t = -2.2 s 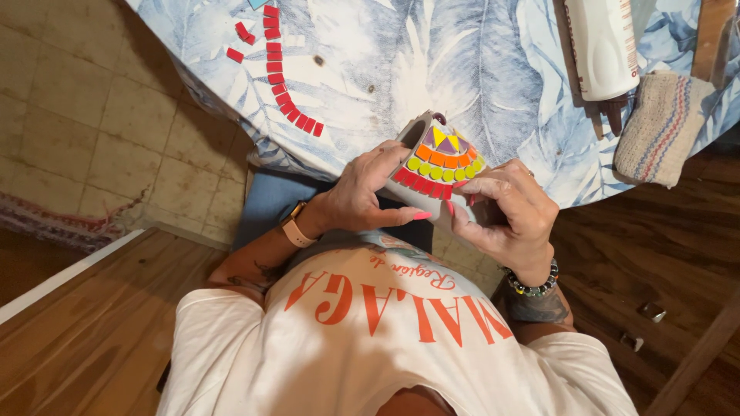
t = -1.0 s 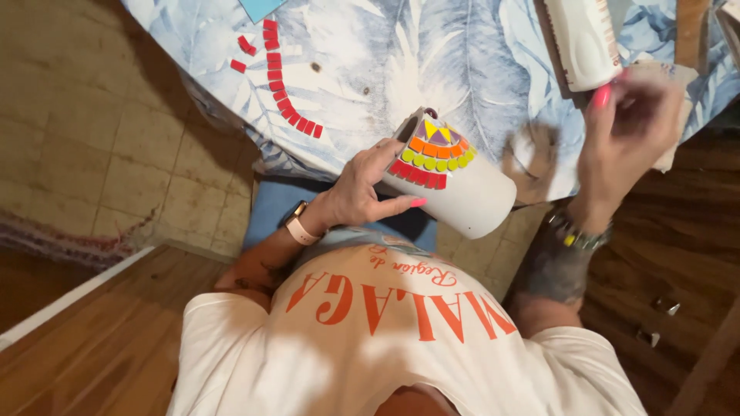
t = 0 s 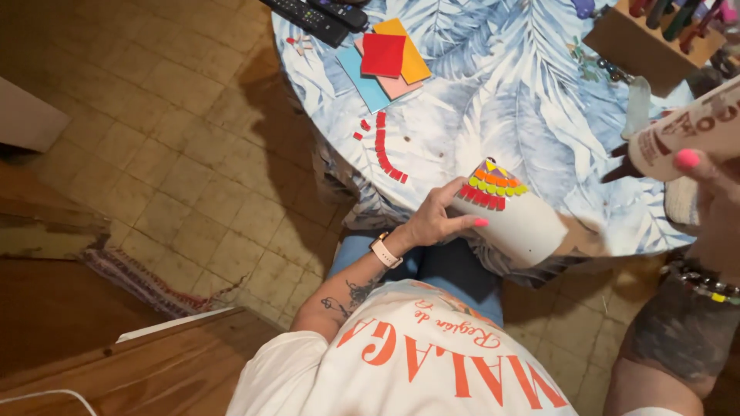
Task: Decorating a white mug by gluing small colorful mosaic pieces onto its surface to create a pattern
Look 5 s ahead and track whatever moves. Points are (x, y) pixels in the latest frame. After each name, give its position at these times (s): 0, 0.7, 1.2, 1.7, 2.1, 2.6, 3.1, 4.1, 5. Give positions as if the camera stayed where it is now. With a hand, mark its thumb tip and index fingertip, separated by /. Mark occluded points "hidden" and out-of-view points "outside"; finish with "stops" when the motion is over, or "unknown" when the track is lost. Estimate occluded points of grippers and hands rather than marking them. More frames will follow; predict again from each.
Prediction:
right hand: (677, 153)/(698, 110) (574, 213)/(620, 155) (551, 214)/(585, 168) (548, 216)/(575, 177) (549, 212)/(576, 172) (553, 221)/(580, 184) (560, 211)/(600, 169) (557, 225)/(596, 180) unknown

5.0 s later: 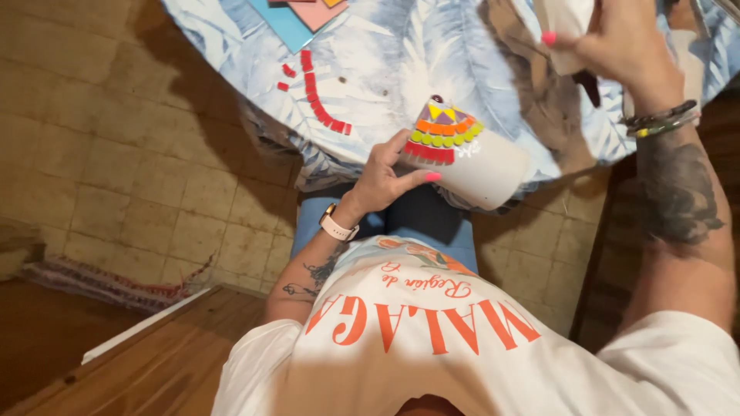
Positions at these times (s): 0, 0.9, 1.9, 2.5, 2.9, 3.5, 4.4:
small red mosaic tile: (347, 129) (333, 117) (484, 126) (457, 130) stops

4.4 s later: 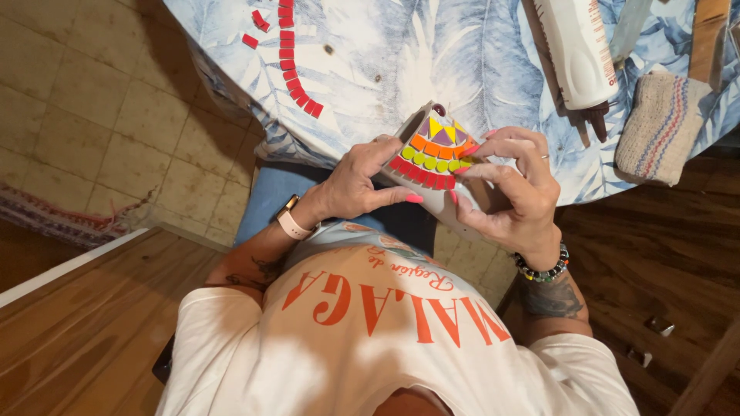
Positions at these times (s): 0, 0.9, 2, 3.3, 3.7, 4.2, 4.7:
right hand: (451, 186)/(464, 175) (451, 183)/(463, 174) (442, 185)/(458, 175) (445, 184)/(461, 175) (446, 184)/(461, 176) (463, 127)/(464, 106) (331, 115)/(334, 99)

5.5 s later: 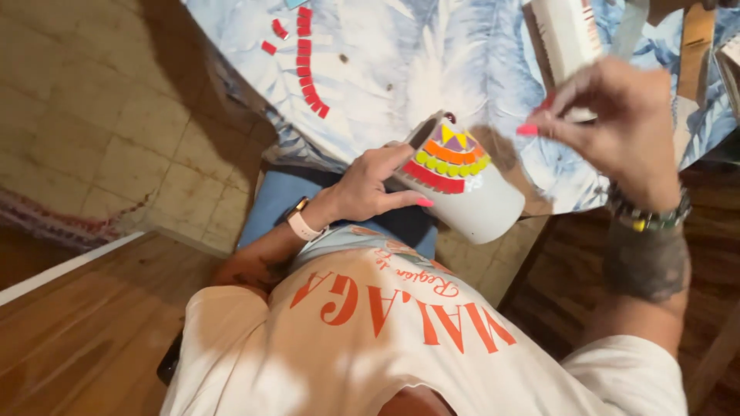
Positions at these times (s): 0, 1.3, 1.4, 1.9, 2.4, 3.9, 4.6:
small red mosaic tile: (543, 110) (477, 181) (477, 181) (477, 181) (477, 182) (453, 188) (466, 190)
small red mosaic tile: (323, 111) (323, 111) (323, 111) (323, 111) (323, 111) (363, 68) (497, 184)
left hand: (427, 200)/(407, 174) (427, 199)/(420, 170) (426, 199)/(419, 171) (425, 199)/(418, 171) (426, 200)/(418, 172) (419, 205)/(404, 172) (425, 203)/(437, 154)
right hand: (520, 130)/(549, 113) (477, 188)/(483, 177) (478, 187)/(483, 176) (478, 187)/(483, 176) (477, 189)/(482, 176) (363, 83)/(372, 63) (498, 200)/(500, 180)

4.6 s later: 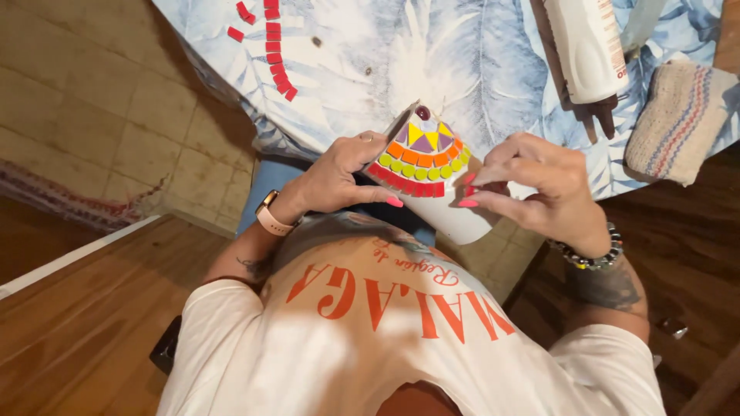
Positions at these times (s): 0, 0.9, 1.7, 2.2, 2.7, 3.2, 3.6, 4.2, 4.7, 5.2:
small red mosaic tile: (432, 190) (431, 190) (431, 190) (431, 190) (434, 192) (418, 194) (422, 196) (434, 195) (438, 189) (439, 159)
small red mosaic tile: (441, 190) (438, 188) (439, 189) (439, 189) (441, 190) (424, 193) (428, 194) (443, 193) (447, 188) (446, 161)
small red mosaic tile: (469, 185) (448, 184) (446, 186) (444, 186) (446, 188) (415, 190) (420, 192) (450, 191) (455, 186) (455, 164)
small red mosaic tile: (290, 94) (290, 94) (290, 94) (290, 94) (290, 94) (288, 98) (322, 68) (483, 186) (497, 114) (497, 125)
left hand: (398, 203)/(412, 150) (403, 198)/(396, 168) (402, 199)/(393, 170) (400, 198)/(395, 171) (395, 205)/(396, 169) (386, 206)/(360, 175) (389, 209)/(363, 174) (399, 205)/(405, 169) (402, 203)/(417, 163) (400, 171)/(428, 129)
right hand: (469, 203)/(471, 182) (453, 191)/(456, 179) (452, 194)/(454, 182) (450, 191)/(451, 180) (465, 112)/(461, 107) (285, 110)/(293, 79) (318, 82)/(323, 62) (484, 195)/(486, 180) (503, 120)/(509, 110) (431, 224)/(491, 149)

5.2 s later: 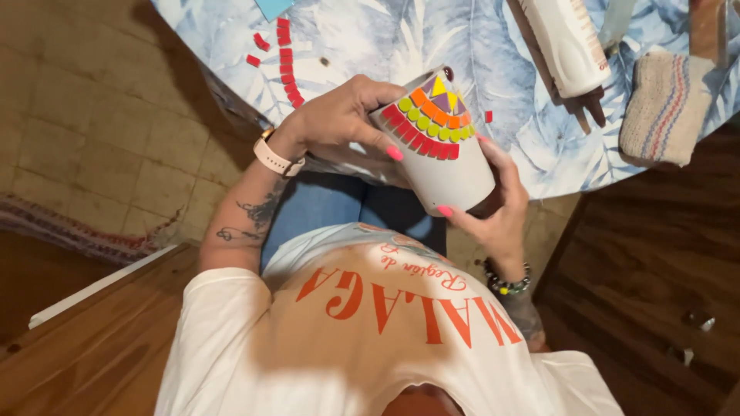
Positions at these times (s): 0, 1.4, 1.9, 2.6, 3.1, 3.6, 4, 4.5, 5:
small red mosaic tile: (439, 150) (462, 170) (464, 175) (453, 170) stops
small red mosaic tile: (446, 151) (468, 177) (469, 181) (459, 175) stops
small red mosaic tile: (454, 151) (475, 180) (476, 185) (466, 180) stops
left hand: (405, 163)/(427, 124) (441, 159)/(444, 112) (454, 165)/(454, 114) (437, 162)/(441, 115) (429, 156)/(436, 112) (431, 156)/(439, 110) (434, 159)/(441, 110) stops
right hand: (438, 212)/(486, 139) (479, 224)/(524, 207) (467, 191)/(499, 181) (478, 198)/(501, 191) (478, 196)/(500, 191) (478, 197)/(498, 192) (479, 197)/(499, 192) (478, 197)/(498, 192) (469, 198)/(494, 192)

